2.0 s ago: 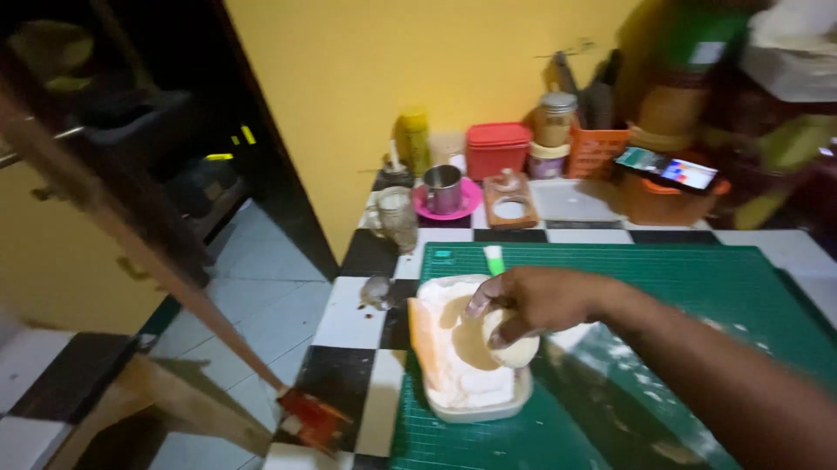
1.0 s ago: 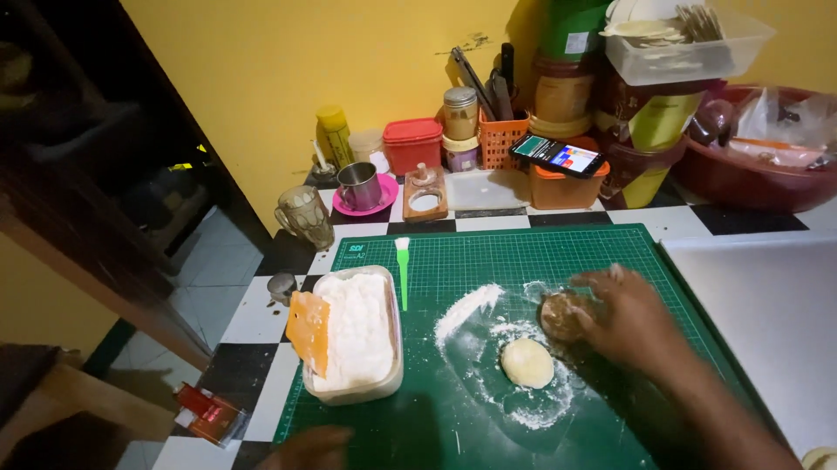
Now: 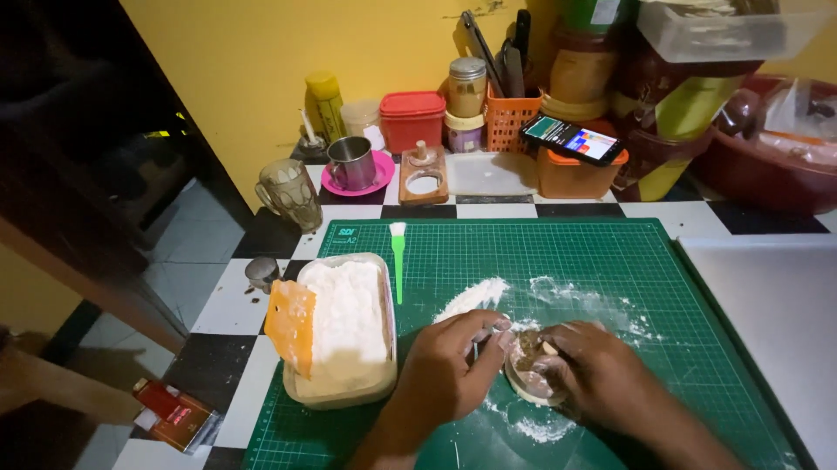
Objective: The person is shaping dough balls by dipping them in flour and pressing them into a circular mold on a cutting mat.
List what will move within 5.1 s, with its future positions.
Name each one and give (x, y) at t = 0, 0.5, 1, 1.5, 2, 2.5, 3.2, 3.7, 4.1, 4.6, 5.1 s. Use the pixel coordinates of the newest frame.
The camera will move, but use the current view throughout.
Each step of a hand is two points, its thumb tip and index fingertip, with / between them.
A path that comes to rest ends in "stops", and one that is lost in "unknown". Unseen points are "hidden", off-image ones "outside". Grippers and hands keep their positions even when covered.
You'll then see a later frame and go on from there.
round wooden press with peg handle: (534, 364) (534, 370) (535, 366) (533, 360) (533, 369) (535, 372) (542, 369) (534, 362) (532, 376) (538, 376) (590, 279)
left hand: (508, 339)/(508, 318) (510, 346)/(508, 318) (509, 347)/(513, 331) stops
right hand: (547, 364)/(537, 340) (553, 378)/(535, 358) (552, 378)/(538, 361) (533, 396)/(530, 364) (543, 391)/(532, 360) (547, 385)/(538, 367) (554, 362)/(541, 355) (545, 399)/(541, 371) (536, 407)/(535, 368) (541, 400)/(538, 368) (598, 307)/(602, 298)

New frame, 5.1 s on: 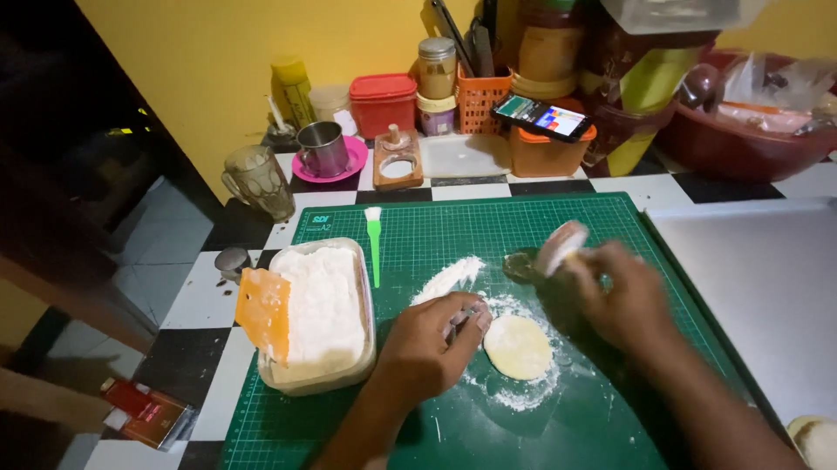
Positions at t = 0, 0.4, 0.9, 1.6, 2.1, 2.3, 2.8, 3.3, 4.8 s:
round piece of dough: (518, 347) (518, 347) (518, 347) (505, 331) (503, 332) (500, 334) (498, 332) (504, 348) (496, 356)
round wooden press with peg handle: (561, 249) (563, 251) (584, 276) stops
right hand: (570, 277)/(574, 269) (577, 266)/(581, 262) (566, 320)/(544, 321) (524, 375)/(523, 366) (526, 392)/(510, 346) (524, 387)/(507, 347) (519, 369)/(509, 350) (523, 386)/(508, 353) (518, 366)/(498, 352)

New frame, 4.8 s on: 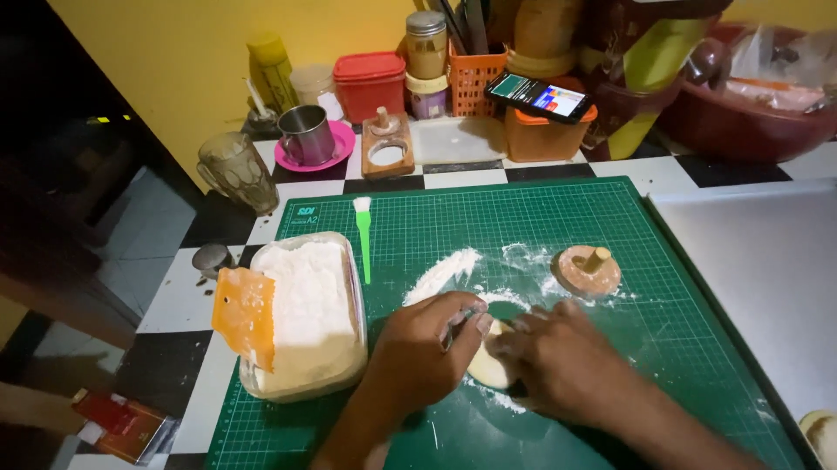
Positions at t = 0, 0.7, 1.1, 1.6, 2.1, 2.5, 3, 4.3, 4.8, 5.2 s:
round piece of dough: (494, 356) (509, 347) (511, 365) (509, 347) (503, 348) (500, 353) (503, 350) (504, 358) (508, 340) (503, 345)
right hand: (517, 365)/(495, 350) (541, 334)/(516, 318) (518, 348)/(509, 339) (536, 367)/(514, 347) (526, 365)/(513, 352) (529, 398)/(500, 346) (523, 399)/(502, 363) (521, 381)/(511, 350) (523, 379)/(509, 350) (528, 349)/(512, 309)

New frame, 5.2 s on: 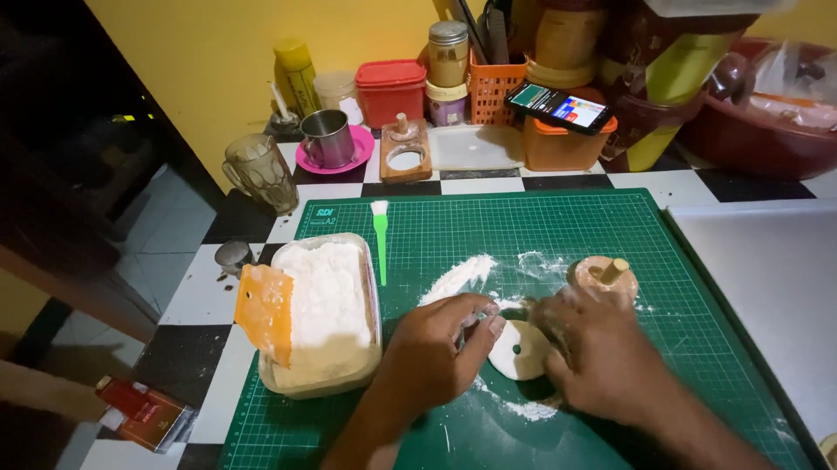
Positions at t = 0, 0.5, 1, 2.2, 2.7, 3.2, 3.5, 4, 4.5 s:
round piece of dough: (518, 350) (514, 347) (513, 348) hidden hidden (512, 347) (512, 347) (516, 350) (534, 379)
yellow round liner with tab: hidden hidden hidden hidden hidden outside (529, 176) (491, 261) (482, 264)
left hand: (500, 324)/(497, 302) (499, 326)/(496, 303) (494, 324)/(493, 304) outside outside outside (484, 190)/(493, 197) (458, 284)/(461, 281) (470, 291)/(462, 307)
right hand: (543, 355)/(527, 314) (502, 387)/(505, 306) (491, 375)/(507, 298) unknown

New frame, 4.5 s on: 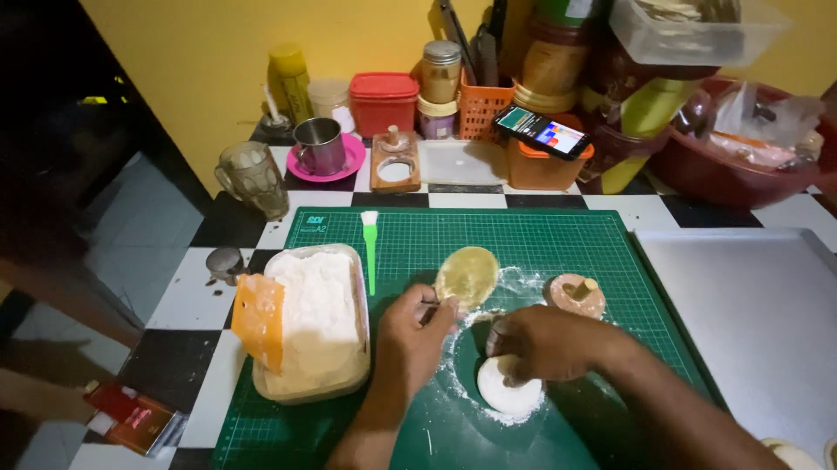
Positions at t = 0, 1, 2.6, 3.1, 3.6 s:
round piece of dough: (509, 384) (499, 313) (699, 334) (727, 366) (726, 375)
yellow round liner with tab: (467, 278) (496, 317) (700, 342) (733, 373) (734, 381)
left hand: (455, 303)/(447, 318) (494, 340)/(472, 299) (469, 340)/(463, 307) (474, 310)/(461, 298) (472, 319)/(461, 299)
right hand: (509, 380)/(498, 364) (500, 298)/(495, 291) (740, 324)/(732, 341) (776, 349)/(773, 367) (777, 349)/(762, 366)

